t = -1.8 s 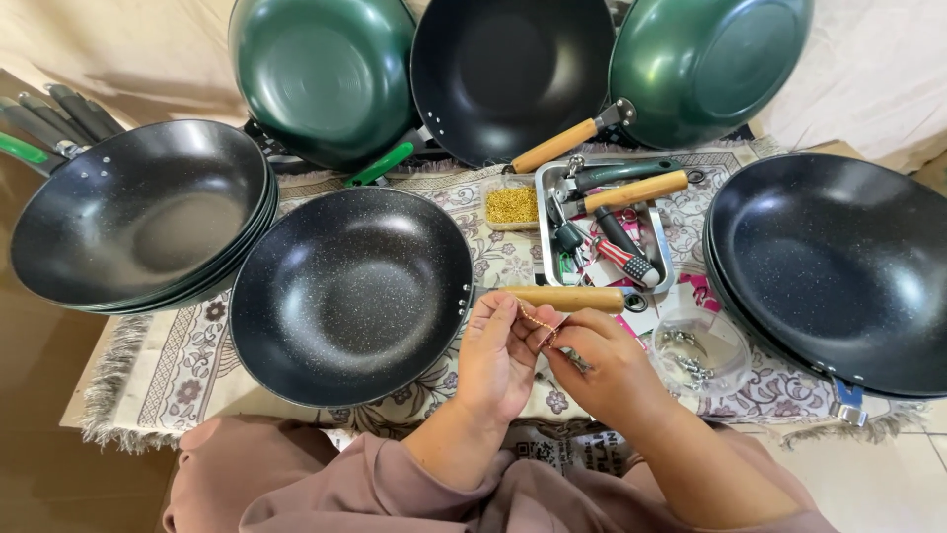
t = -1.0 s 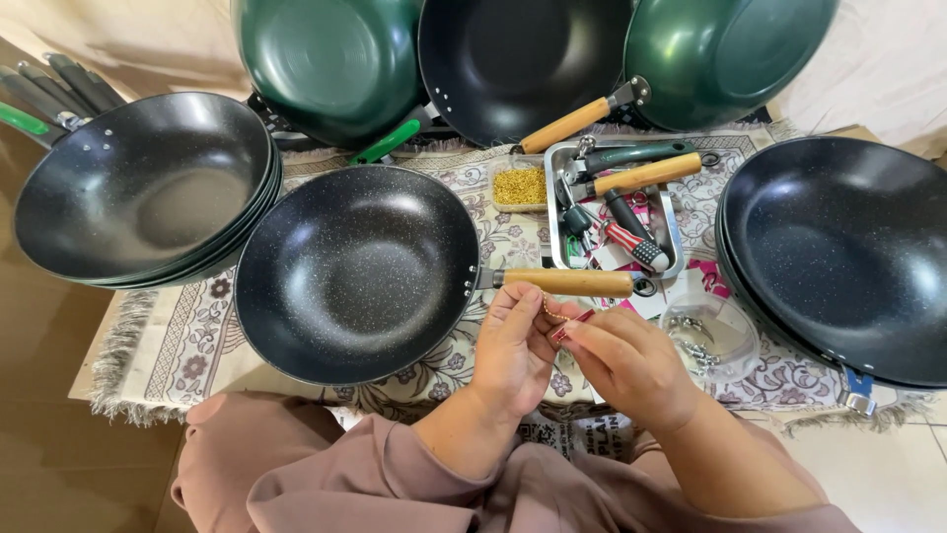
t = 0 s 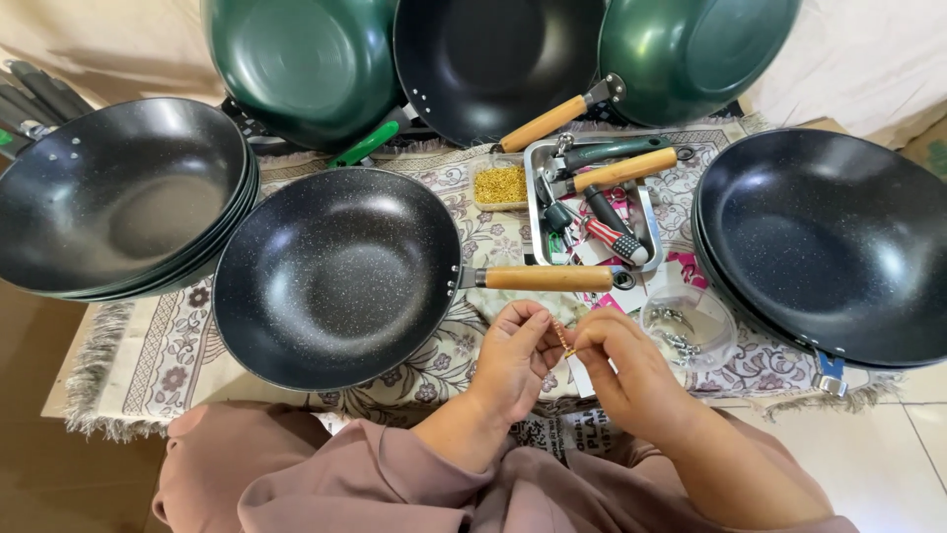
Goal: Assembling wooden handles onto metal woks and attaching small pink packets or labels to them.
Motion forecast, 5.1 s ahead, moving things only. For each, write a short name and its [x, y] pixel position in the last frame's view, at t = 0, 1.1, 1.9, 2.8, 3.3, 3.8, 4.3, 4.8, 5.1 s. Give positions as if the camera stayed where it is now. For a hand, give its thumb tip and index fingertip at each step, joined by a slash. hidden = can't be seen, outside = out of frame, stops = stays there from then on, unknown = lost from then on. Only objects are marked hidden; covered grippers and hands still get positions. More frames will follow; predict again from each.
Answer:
pink and white tag with gold bead chain: [564, 341] [594, 344] [624, 317] [617, 313] [616, 318] [613, 319] [615, 322] [630, 317] [630, 314]
left hand: [543, 314]/[538, 315] [602, 359]/[605, 354] [624, 288]/[631, 286] [623, 284]/[625, 282] [617, 292]/[620, 287] [616, 293]/[614, 293] [622, 293]/[616, 293] [629, 286]/[632, 284] [630, 288]/[638, 286]
right hand: [580, 344]/[578, 349] [606, 372]/[598, 360] [646, 310]/[641, 306] [630, 296]/[621, 294] [628, 300]/[618, 296] [625, 301]/[616, 299] [621, 303]/[617, 301] [641, 296]/[637, 284] [633, 295]/[632, 284]

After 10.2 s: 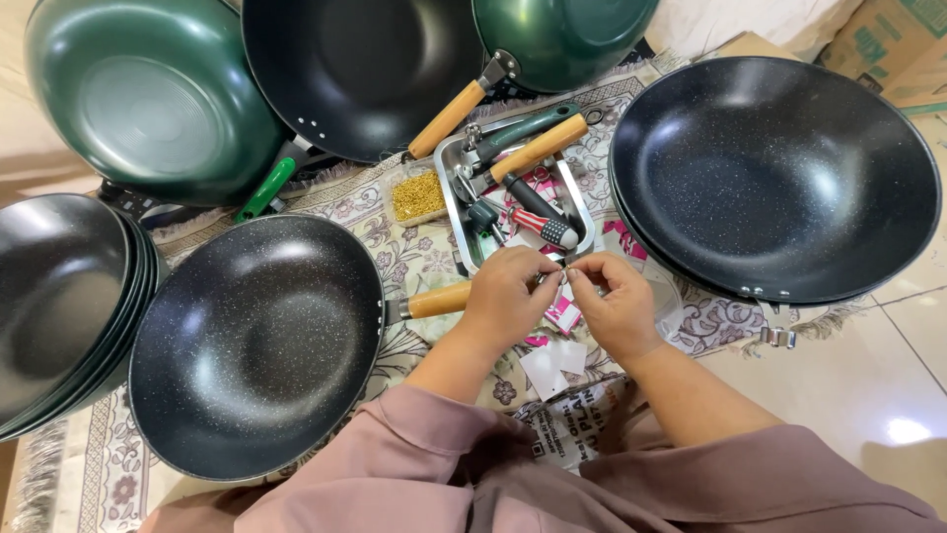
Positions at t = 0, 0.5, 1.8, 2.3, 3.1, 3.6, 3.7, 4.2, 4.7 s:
right hand: [572, 274]/[571, 273] [567, 277]/[566, 273] [572, 278]/[566, 279] stops

